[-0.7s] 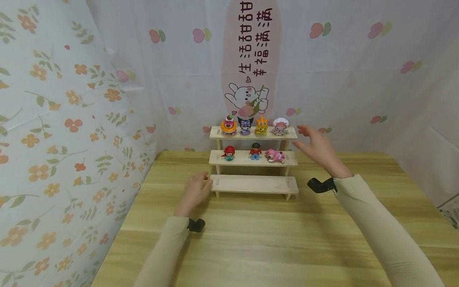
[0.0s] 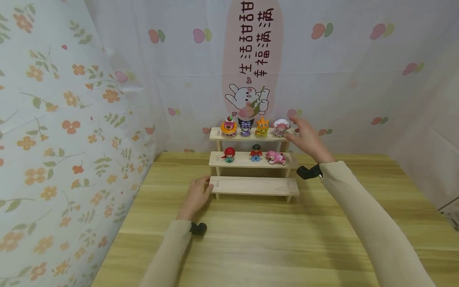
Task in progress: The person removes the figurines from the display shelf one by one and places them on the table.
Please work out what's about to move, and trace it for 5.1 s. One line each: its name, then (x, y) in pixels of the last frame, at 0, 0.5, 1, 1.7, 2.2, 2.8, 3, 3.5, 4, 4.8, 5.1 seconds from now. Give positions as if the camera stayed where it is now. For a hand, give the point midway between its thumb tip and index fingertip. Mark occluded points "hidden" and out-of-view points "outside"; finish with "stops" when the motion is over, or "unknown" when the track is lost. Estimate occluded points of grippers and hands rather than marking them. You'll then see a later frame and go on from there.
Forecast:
pink figurine with white bonnet: (281, 128) (281, 128) (282, 128) (287, 141) (292, 162) (299, 193) (299, 200) (297, 202) stops
right hand: (291, 126) (288, 125) (291, 125) (298, 139) (302, 161) (309, 193) (309, 200) (306, 202) (304, 203) (300, 178) (293, 163)

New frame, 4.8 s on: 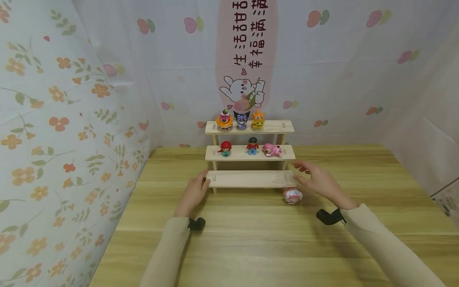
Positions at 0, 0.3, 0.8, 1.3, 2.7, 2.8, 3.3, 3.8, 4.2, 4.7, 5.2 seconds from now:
yellow-orange spiky figurine: (258, 120) (258, 120) (258, 120) (258, 120) (264, 121) (268, 121) (288, 129) (310, 148) (313, 169) (311, 191) (311, 193)
right hand: (297, 171) (290, 156) (276, 135) (269, 119) (270, 119) (273, 120) (294, 129) (316, 148) (319, 171) (318, 192) (317, 196)

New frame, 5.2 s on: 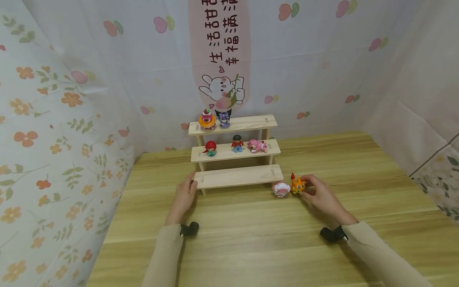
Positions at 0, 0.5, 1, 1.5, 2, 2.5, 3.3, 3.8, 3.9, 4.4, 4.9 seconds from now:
purple and black Kuromi figurine: (224, 119) (224, 119) (224, 119) (224, 119) (224, 119) (224, 119) (228, 117) (243, 117) (246, 116) (250, 123) (256, 150)
right hand: (304, 187) (307, 178) (290, 156) (265, 135) (246, 119) (233, 112) (237, 109) (252, 109) (255, 108) (261, 117) (268, 144)

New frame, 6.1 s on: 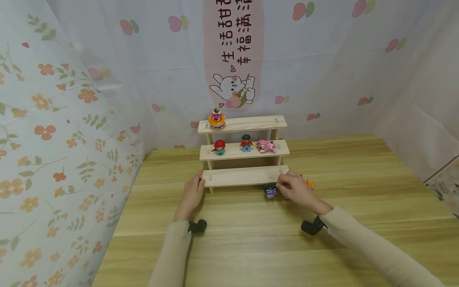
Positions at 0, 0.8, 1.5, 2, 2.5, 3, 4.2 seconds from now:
right hand: (280, 188) (283, 187) (277, 174) (260, 151) (243, 127) (225, 111) (225, 110)

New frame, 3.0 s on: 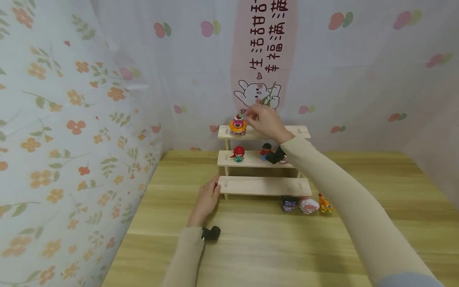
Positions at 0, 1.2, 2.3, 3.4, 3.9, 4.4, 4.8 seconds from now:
pink bear figurine in orange ring: (238, 125) (246, 125) (324, 156) (350, 201) stops
right hand: (248, 118) (248, 116) (330, 148) (353, 195) (354, 196) (353, 191) (347, 186)

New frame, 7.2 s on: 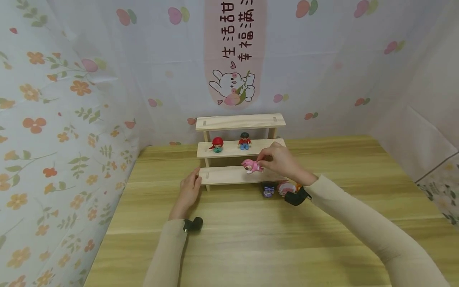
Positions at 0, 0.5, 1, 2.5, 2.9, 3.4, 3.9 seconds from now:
reclining pink figurine: (252, 166) (247, 190) (248, 194) stops
boy figurine in red jacket: (245, 141) (245, 141) (245, 141) (245, 141) (244, 141) (242, 144) (234, 165)
right hand: (261, 164) (254, 188) (254, 193) (253, 151) (245, 135) (243, 139) (236, 160)

